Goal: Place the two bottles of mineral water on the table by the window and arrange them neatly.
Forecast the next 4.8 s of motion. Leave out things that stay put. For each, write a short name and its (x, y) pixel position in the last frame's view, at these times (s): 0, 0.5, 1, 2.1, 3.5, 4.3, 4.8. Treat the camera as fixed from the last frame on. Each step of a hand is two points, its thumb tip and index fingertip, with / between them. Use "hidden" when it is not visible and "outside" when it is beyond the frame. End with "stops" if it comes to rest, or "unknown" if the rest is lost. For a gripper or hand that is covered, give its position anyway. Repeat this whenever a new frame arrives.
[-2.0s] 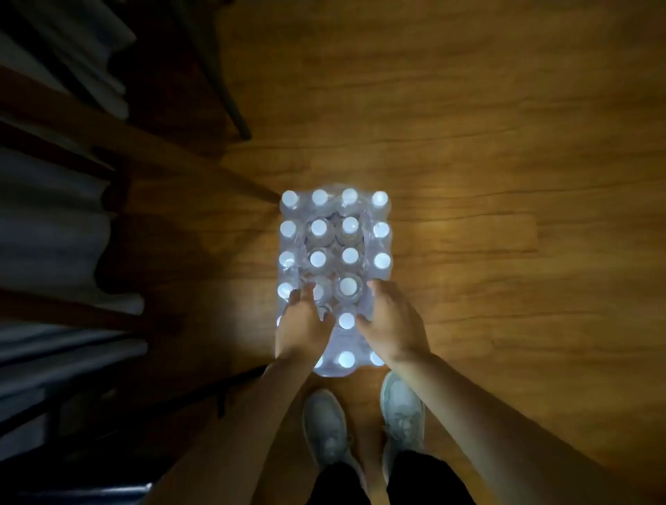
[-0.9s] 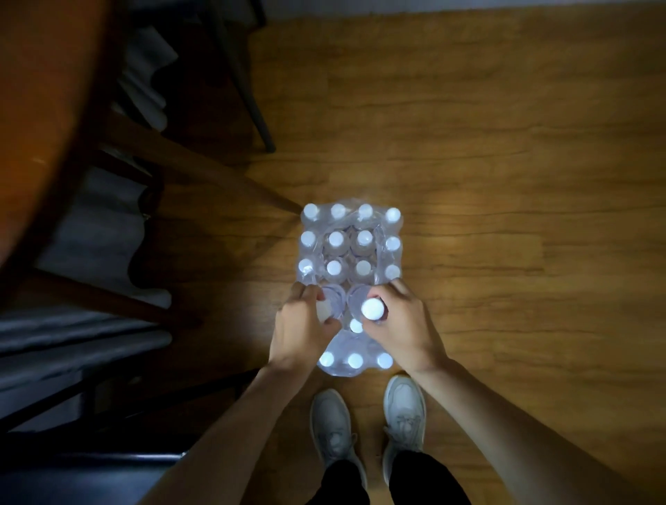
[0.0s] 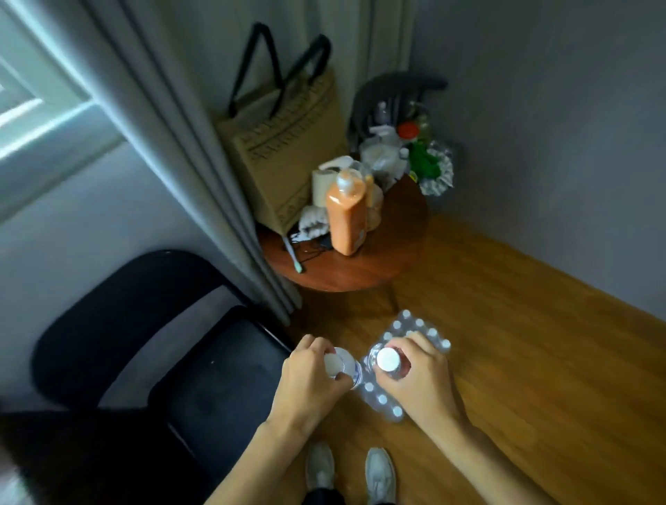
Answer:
water bottle with blue label: (343, 368) outside outside hidden hidden hidden outside
water bottle with blue label: (385, 362) outside outside hidden hidden outside outside
left hand: (356, 371)/(340, 347) outside outside unknown
right hand: (370, 374)/(384, 353) outside outside unknown

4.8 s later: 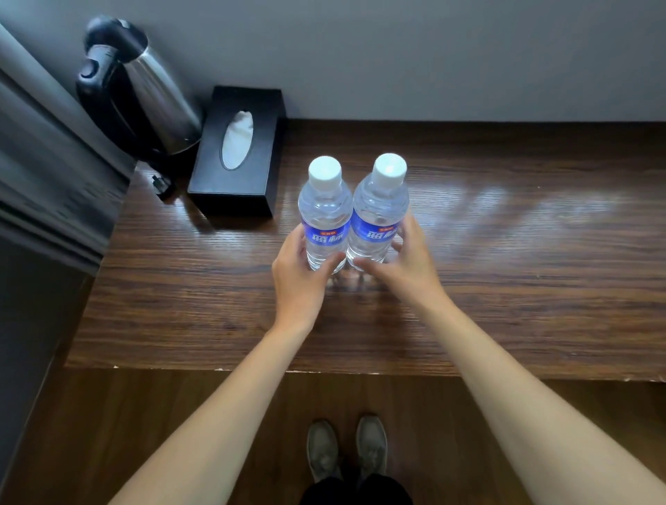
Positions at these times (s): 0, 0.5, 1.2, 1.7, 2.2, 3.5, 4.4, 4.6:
water bottle with blue label: (326, 217) (320, 209) (301, 146) (302, 108) (298, 76) (298, 60) (297, 70) (297, 70)
water bottle with blue label: (378, 213) (373, 208) (348, 145) (344, 107) (338, 78) (338, 61) (335, 71) (335, 71)
left hand: (346, 252)/(321, 224) (343, 252)/(319, 224) (321, 194)/(302, 167) (319, 157)/(301, 130) (311, 129)/(295, 103) (311, 112)/(289, 88) (320, 168)/(301, 150) (332, 190)/(311, 169)
right hand: (350, 257)/(379, 214) (345, 254)/(377, 227) (327, 197)/(356, 172) (325, 160)/(350, 142) (320, 130)/(345, 115) (320, 115)/(347, 101) (343, 169)/(359, 157) (372, 194)/(385, 186)

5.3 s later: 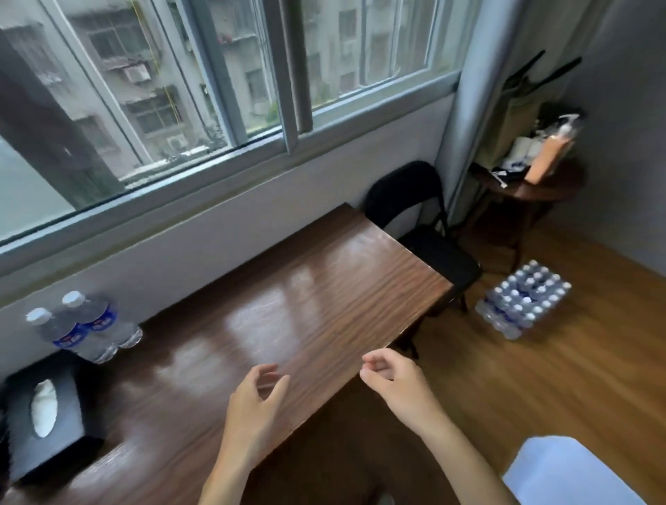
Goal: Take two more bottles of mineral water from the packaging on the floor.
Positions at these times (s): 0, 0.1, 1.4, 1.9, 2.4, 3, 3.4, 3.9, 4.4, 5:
water bottle with blue label: hidden hidden (529, 284) (529, 284) (529, 284) (531, 284) (530, 285) (550, 263) (585, 229) (594, 199)
water bottle with blue label: hidden hidden (540, 292) (540, 292) (540, 292) (541, 291) (538, 294) (560, 272) (600, 239) (614, 208)
left hand: (286, 374)/(280, 362) (319, 352)/(315, 340) (581, 211)/(581, 208) (607, 215)/(601, 214) (556, 257)/(551, 257) (536, 285)/(532, 279) (533, 285)/(531, 281) (555, 264)/(551, 260) (590, 228)/(587, 223) (608, 194)/(596, 188)
right hand: (361, 370)/(359, 358) (396, 364)/(393, 353) (640, 236)/(639, 236) (643, 222)/(645, 224) (579, 259)/(583, 263) (542, 287)/(547, 286) (542, 290)/(544, 289) (560, 266)/(563, 266) (601, 233)/(604, 232) (613, 203)/(618, 197)

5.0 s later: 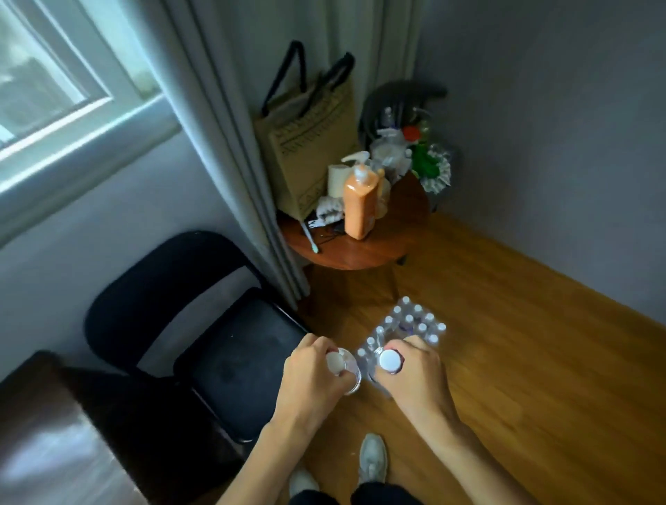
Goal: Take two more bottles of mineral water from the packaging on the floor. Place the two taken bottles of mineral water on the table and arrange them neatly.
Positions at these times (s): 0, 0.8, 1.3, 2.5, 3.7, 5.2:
water bottle with blue label: (343, 370) outside outside hidden outside outside
water bottle with blue label: (386, 367) outside outside outside outside outside
left hand: (356, 369)/(343, 350) outside outside unknown
right hand: (376, 372)/(384, 357) outside outside unknown

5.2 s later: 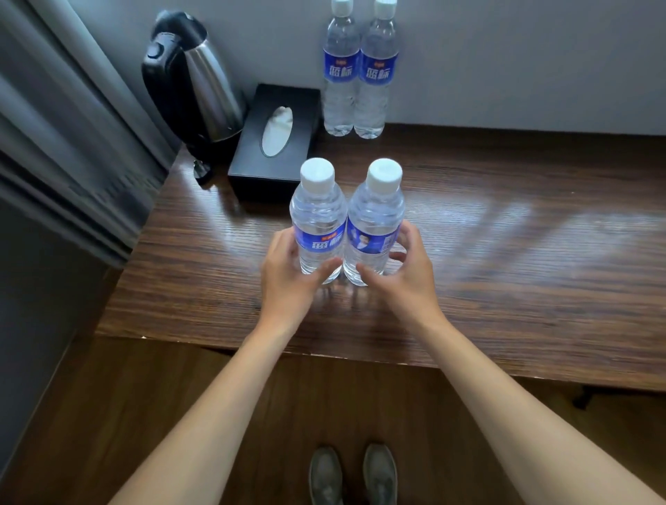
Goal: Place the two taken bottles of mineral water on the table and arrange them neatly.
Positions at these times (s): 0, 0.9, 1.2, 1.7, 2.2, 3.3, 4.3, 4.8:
water bottle with blue label: (318, 223) (320, 221) (321, 220) (322, 220) (322, 219) (326, 191) (338, 135) (339, 100)
water bottle with blue label: (374, 223) (376, 222) (377, 222) (379, 222) (378, 222) (379, 198) (383, 146) (380, 110)
left hand: (346, 254)/(318, 233) (341, 254)/(316, 231) (339, 258)/(313, 230) (336, 261)/(313, 228) (333, 262)/(313, 230) (342, 236)/(314, 208) (350, 176)/(329, 156) (348, 146)/(331, 127)
right hand: (352, 264)/(384, 220) (351, 264)/(379, 235) (361, 267)/(379, 231) (351, 267)/(385, 234) (362, 266)/(375, 231) (354, 242)/(376, 215) (358, 190)/(385, 161) (360, 156)/(382, 126)

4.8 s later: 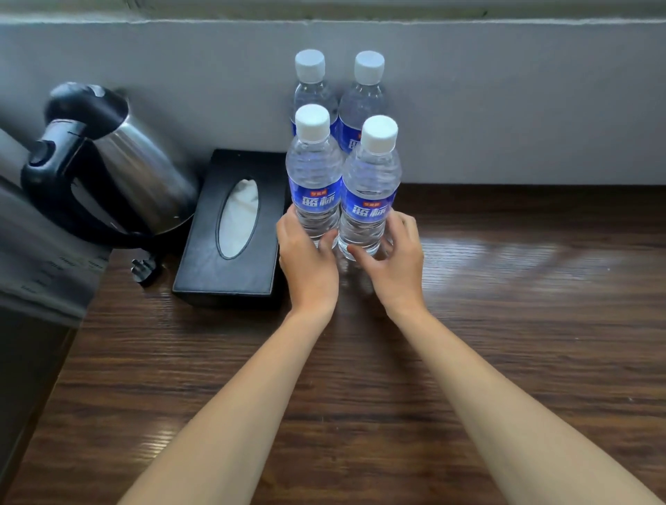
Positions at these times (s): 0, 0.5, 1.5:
water bottle with blue label: (315, 179) (313, 165) (314, 167)
water bottle with blue label: (369, 191) (367, 166) (367, 169)
left hand: (330, 233)/(308, 210) (328, 220)/(303, 188) (334, 225)/(283, 189)
right hand: (346, 246)/(373, 205) (345, 222)/(371, 186) (340, 226)/(379, 193)

